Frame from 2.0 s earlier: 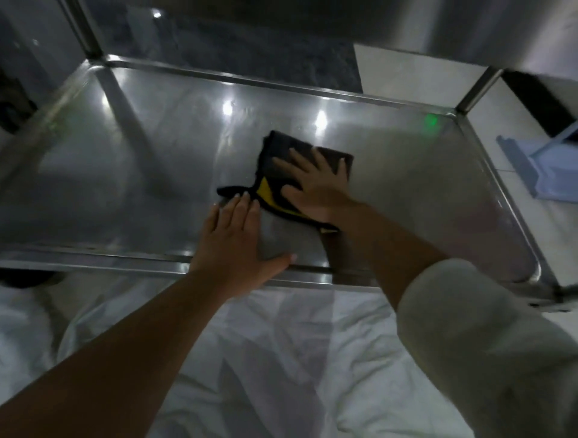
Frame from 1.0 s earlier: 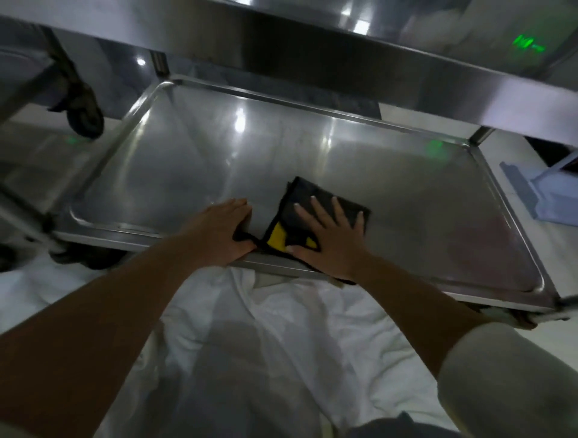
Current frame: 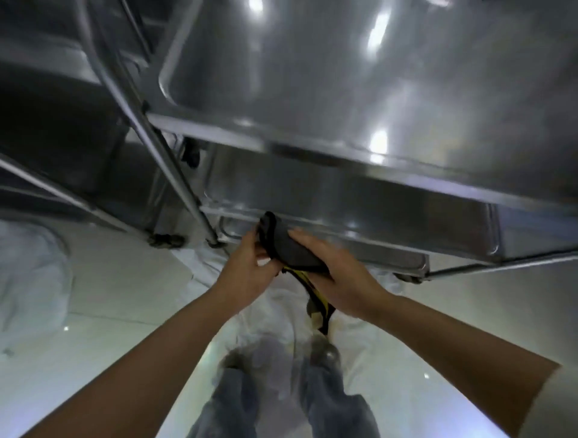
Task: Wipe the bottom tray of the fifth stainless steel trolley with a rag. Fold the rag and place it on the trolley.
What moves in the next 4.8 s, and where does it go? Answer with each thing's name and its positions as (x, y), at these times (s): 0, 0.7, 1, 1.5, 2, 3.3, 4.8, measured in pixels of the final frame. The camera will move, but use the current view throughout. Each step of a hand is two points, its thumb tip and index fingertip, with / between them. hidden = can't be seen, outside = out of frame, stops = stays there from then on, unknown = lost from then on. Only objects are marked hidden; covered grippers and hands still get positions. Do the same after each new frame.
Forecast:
yellow and black rag: (296, 257) hidden hidden outside outside outside (463, 88)

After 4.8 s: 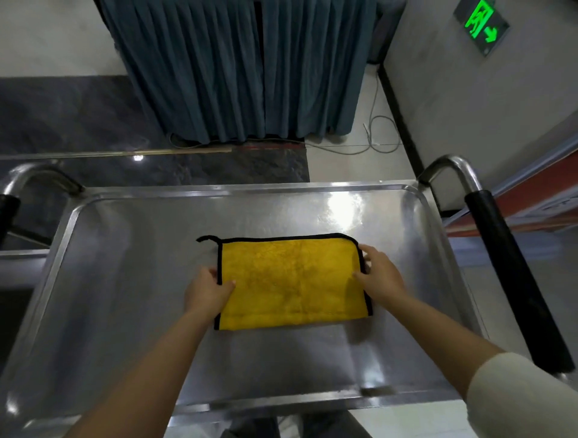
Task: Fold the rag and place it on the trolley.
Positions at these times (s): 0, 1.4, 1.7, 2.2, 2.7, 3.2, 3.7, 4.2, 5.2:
yellow and black rag: (292, 282) (337, 287) (336, 288) (336, 288) (332, 288) (331, 289) (334, 288) (351, 221) (320, 298)
left hand: (235, 281)/(218, 275) (338, 291)/(333, 275) (318, 280)/(310, 257) (318, 254)/(317, 247) (321, 243)/(322, 237) (317, 249)/(300, 236) (336, 239)/(327, 244) (331, 240)/(325, 223) (323, 314)/(321, 307)
right hand: (352, 271)/(358, 246) (359, 278)/(369, 259) (361, 268)/(356, 265) (356, 253)/(351, 246) (358, 285)/(360, 273) (348, 257)/(360, 239) (347, 266)/(343, 242) (371, 244)/(366, 238) (351, 329)/(352, 314)

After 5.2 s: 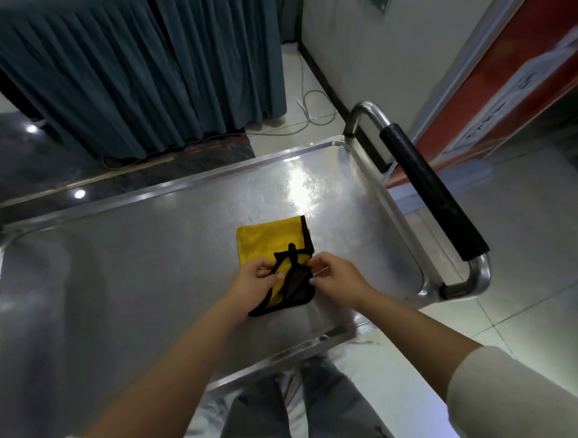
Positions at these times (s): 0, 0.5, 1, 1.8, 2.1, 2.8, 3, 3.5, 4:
yellow and black rag: (275, 262) (277, 258) (280, 266) (281, 288) (279, 297) (340, 276) (424, 234) (458, 223) (458, 224)
left hand: (282, 275)/(278, 270) (298, 302)/(299, 303) (252, 238)/(248, 219) (265, 294)/(261, 286) (260, 310)/(247, 283) (314, 264)/(309, 264) (383, 221)/(381, 227) (431, 204)/(420, 208) (418, 205)/(413, 211)
right hand: (310, 280)/(307, 267) (340, 294)/(324, 294) (295, 230)/(300, 209) (298, 293)/(302, 280) (297, 303)/(299, 261) (362, 265)/(372, 228) (451, 211)/(468, 175) (482, 199)/(480, 183) (481, 183)/(477, 162)

